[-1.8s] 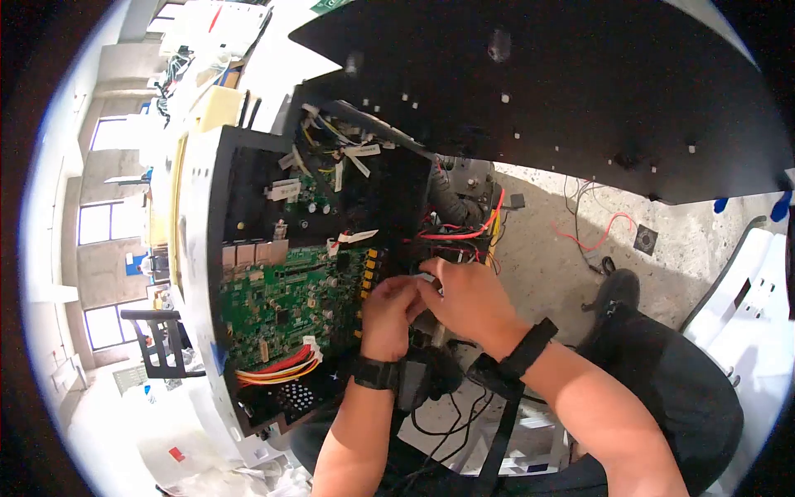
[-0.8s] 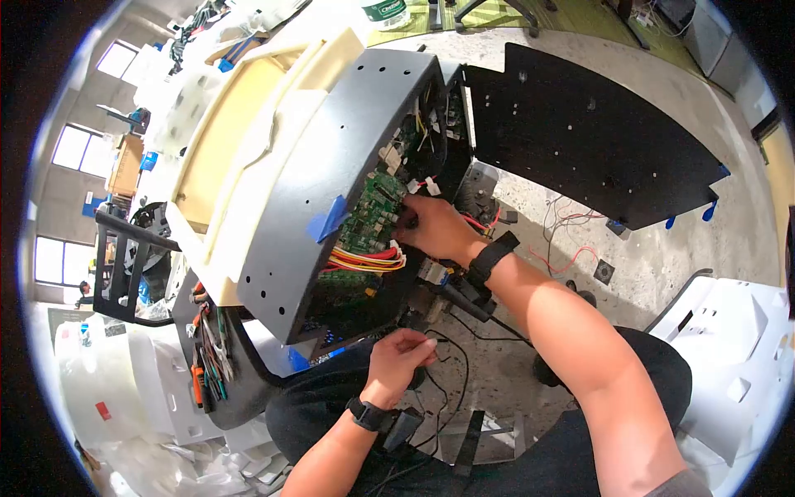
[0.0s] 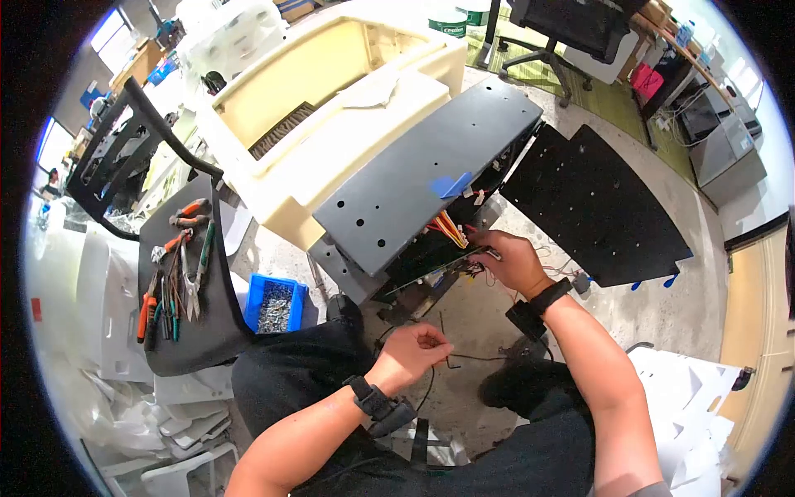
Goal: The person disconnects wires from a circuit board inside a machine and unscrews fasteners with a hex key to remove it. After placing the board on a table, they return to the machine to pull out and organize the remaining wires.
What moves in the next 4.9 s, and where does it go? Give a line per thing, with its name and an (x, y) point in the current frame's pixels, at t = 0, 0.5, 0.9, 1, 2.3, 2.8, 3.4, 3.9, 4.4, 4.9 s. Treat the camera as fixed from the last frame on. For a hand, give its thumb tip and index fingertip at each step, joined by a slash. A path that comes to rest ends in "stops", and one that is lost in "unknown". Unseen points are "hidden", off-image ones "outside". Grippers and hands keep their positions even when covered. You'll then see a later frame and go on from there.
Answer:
green circuit board with yellow connectors: (435, 263) (489, 262) (553, 279) (565, 287) (252, 346) (215, 393) hidden hidden hidden hidden
black hex key: (445, 343) (431, 350) (408, 349) (399, 352) hidden hidden hidden hidden hidden hidden
left hand: (450, 346)/(443, 347) (433, 340)/(435, 337) (419, 368)/(429, 347) (423, 371)/(430, 348) (242, 442)/(263, 393) (239, 466)/(260, 432) unknown
right hand: (473, 257)/(476, 239) (545, 289)/(552, 279) (625, 331)/(620, 325) (644, 336)/(637, 333) (287, 464)/(289, 434) (298, 481)/(285, 458) (266, 482)/(246, 460) (222, 481)/(207, 460) (247, 464)/(240, 449) (457, 492)/(466, 466)

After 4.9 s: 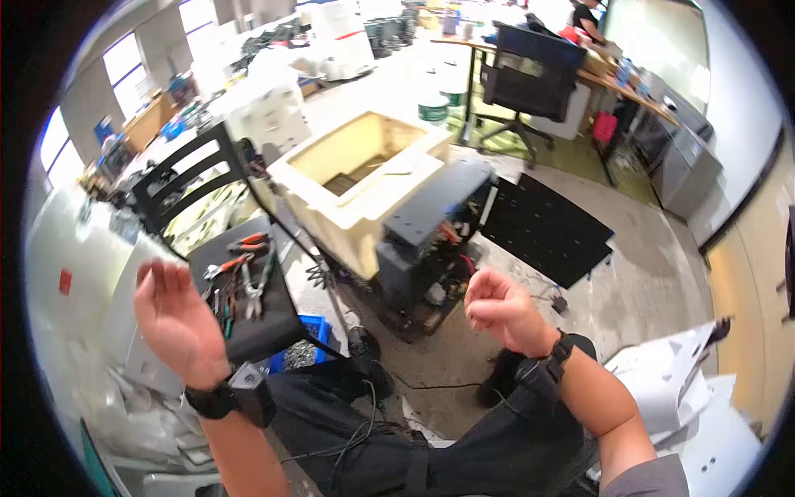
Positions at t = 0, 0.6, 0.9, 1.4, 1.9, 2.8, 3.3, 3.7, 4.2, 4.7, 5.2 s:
black hex key: hidden (534, 288) (531, 281) (516, 287) (479, 298) hidden hidden hidden hidden (480, 299) (484, 268)
left hand: (144, 280)/(148, 262) (453, 243)/(454, 220) (424, 246)/(435, 211) (423, 247)/(433, 211) (480, 285)/(478, 283) (460, 311)/(458, 309) (417, 314)/(416, 311) (391, 308)/(391, 301) (417, 307)/(423, 308) (479, 286)/(484, 298) (455, 264)/(454, 266)
right hand: (474, 306)/(474, 292) (532, 296)/(528, 294) (525, 296)/(522, 297) (510, 302)/(508, 303) (478, 306)/(477, 305) (438, 280)/(430, 273) (382, 343)/(381, 344) (334, 321)/(333, 322) (388, 326)/(382, 327) (495, 315)/(480, 313) (495, 277)/(483, 281)

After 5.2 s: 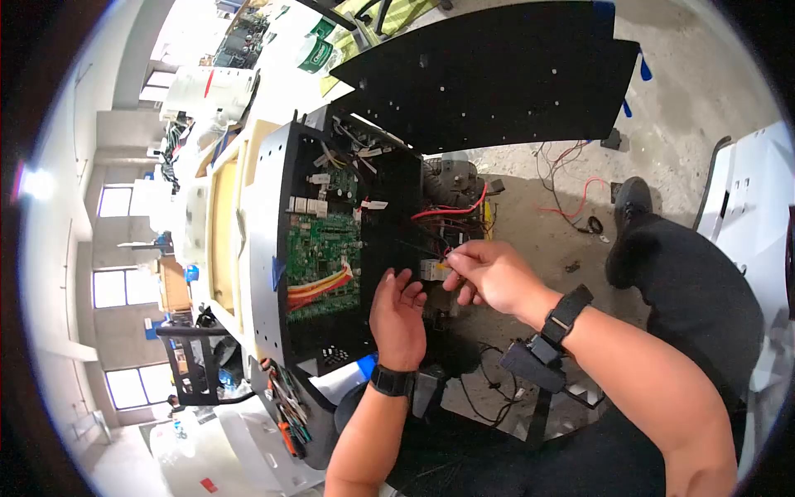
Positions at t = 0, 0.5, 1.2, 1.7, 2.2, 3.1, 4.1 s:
black hex key: (429, 252) (393, 220) (407, 228) (377, 229) (336, 209) (327, 215) (316, 218)
left hand: (388, 279)/(398, 268) (373, 269)/(368, 252) (385, 235)/(393, 223) (348, 239)/(358, 224) unknown
right hand: (453, 255)/(446, 267) (420, 226)/(412, 237) (424, 227)/(421, 229) (401, 228)/(400, 233) (362, 223)/(366, 229) (340, 222)/(343, 226) (332, 238)/(333, 228)

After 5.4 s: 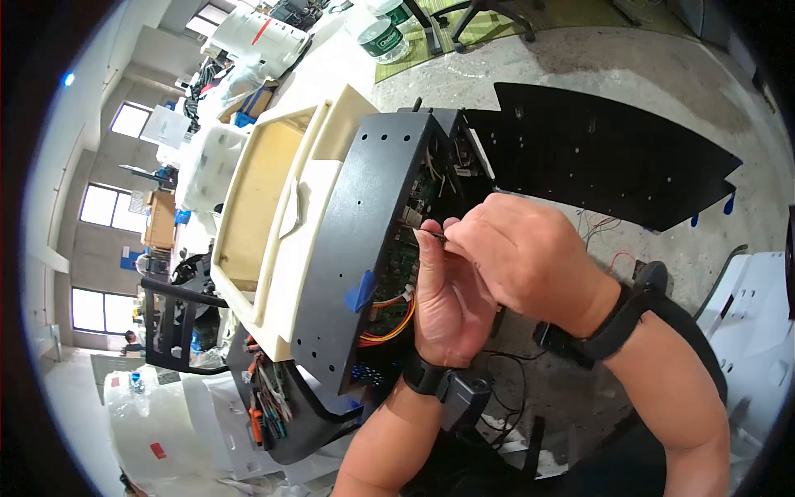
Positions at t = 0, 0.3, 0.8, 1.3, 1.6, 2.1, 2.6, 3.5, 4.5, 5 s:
left hand: (408, 239)/(427, 222) (411, 234)/(434, 219) (421, 230)/(440, 218) (423, 231)/(449, 210) (439, 255)/(481, 226) (416, 228)/(436, 224) (418, 227)/(443, 217) (414, 227)/(436, 218) (412, 227)/(430, 219) (412, 224)/(432, 212)
right hand: (462, 247)/(472, 240) (452, 235)/(464, 237) (443, 248)/(446, 234) (454, 241)/(458, 233) (464, 249)/(461, 233) (461, 233)/(460, 207) (453, 235)/(453, 246) (450, 227)/(457, 234) (460, 246)/(447, 225) (473, 205)/(461, 238)

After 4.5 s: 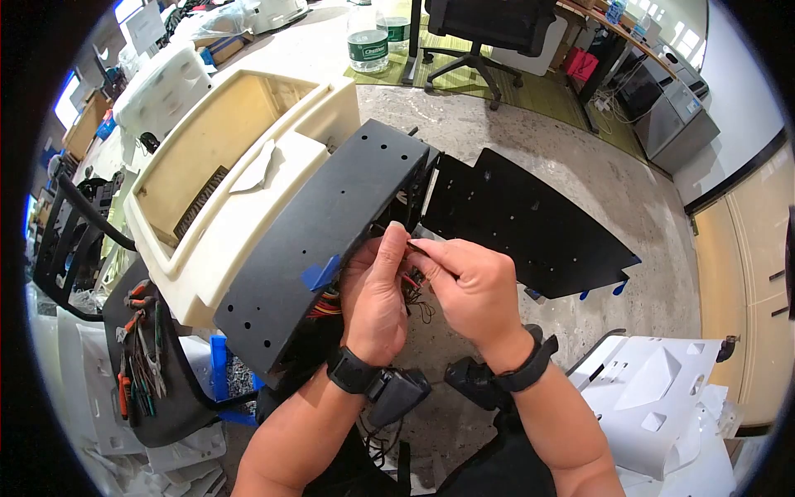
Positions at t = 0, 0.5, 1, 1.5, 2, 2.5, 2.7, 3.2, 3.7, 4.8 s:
black hex key: (410, 245) (414, 242) (412, 246) (411, 241) (414, 249) (414, 245) (417, 244) (407, 240) (410, 250) (406, 261)
left hand: (389, 230)/(402, 230) (390, 228)/(404, 225) (387, 228)/(405, 228) (390, 226)/(407, 227) (386, 228)/(406, 229) (397, 230)/(409, 233) (395, 229)/(410, 230) (391, 234)/(405, 234) (388, 241)/(413, 236) (404, 264)/(415, 255)
right hand: (421, 259)/(415, 239) (443, 231)/(419, 253) (421, 253)/(426, 240) (424, 243)/(412, 257) (447, 228)/(425, 247) (429, 252)/(434, 239) (433, 246)/(422, 246) (431, 259)/(432, 245) (434, 241)/(420, 259) (443, 254)/(430, 274)

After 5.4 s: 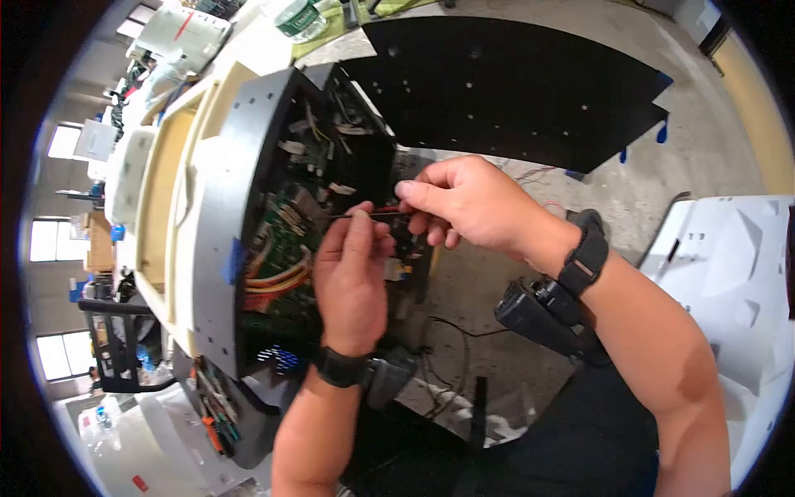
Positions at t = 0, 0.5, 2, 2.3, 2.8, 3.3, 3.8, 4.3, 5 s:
black hex key: (370, 214) (361, 271) (331, 344) (324, 333) (297, 326) (293, 324) (276, 328) (290, 342) (285, 334)
left hand: (355, 219)/(367, 205) (368, 273)/(379, 269) (303, 340)/(314, 328) (287, 331)/(306, 320) (271, 335)/(286, 310) (270, 334)/(286, 310) (254, 347)/(261, 317) (263, 345)/(283, 326) (262, 334)/(278, 318)
right hand: (403, 187)/(414, 215) (532, 206)/(532, 217) (363, 347)/(359, 344) (365, 336)/(359, 328) (324, 330)/(338, 337) (319, 330)/(333, 339) (303, 336)/(321, 345) (301, 357)/(321, 357) (310, 348)/(323, 341)

